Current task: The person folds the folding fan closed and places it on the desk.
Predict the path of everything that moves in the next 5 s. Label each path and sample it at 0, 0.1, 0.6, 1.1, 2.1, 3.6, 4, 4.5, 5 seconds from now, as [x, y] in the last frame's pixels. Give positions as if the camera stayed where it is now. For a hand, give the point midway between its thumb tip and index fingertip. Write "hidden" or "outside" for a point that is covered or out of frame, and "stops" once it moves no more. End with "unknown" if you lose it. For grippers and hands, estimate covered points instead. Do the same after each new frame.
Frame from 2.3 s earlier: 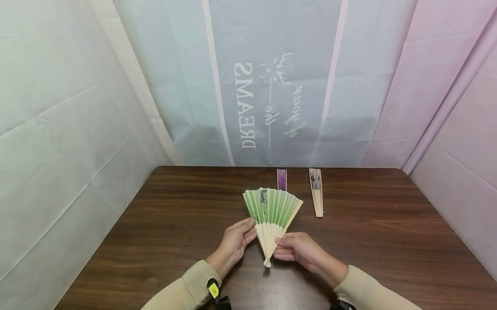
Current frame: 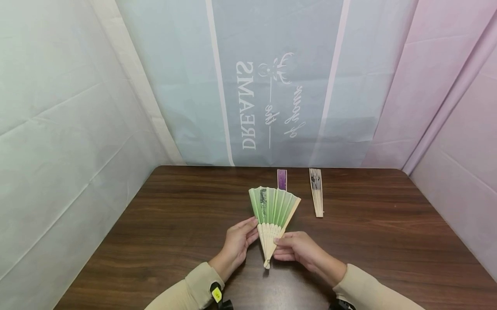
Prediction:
left hand: [260, 222] [261, 222] [262, 222] [265, 223] [267, 226] [272, 229] stops

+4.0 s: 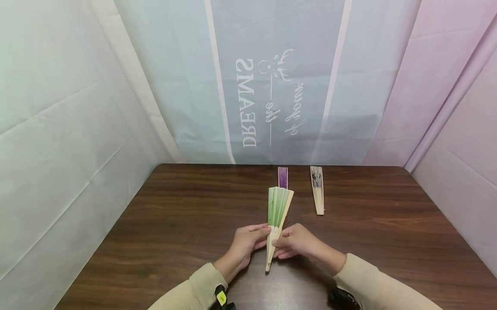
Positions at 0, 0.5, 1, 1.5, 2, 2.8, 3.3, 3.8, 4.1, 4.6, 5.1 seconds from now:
green folding fan: [276, 221] [276, 222] [276, 223] [275, 223] [276, 225] [274, 213] [267, 201] [250, 190] [245, 189] stops
left hand: [274, 230] [275, 230] [275, 231] [276, 231] [277, 232] [274, 229] [263, 223] [248, 208] [245, 205] stops
right hand: [275, 248] [275, 249] [275, 250] [275, 250] [274, 251] [275, 235] [267, 220] [251, 210] [247, 211] stops

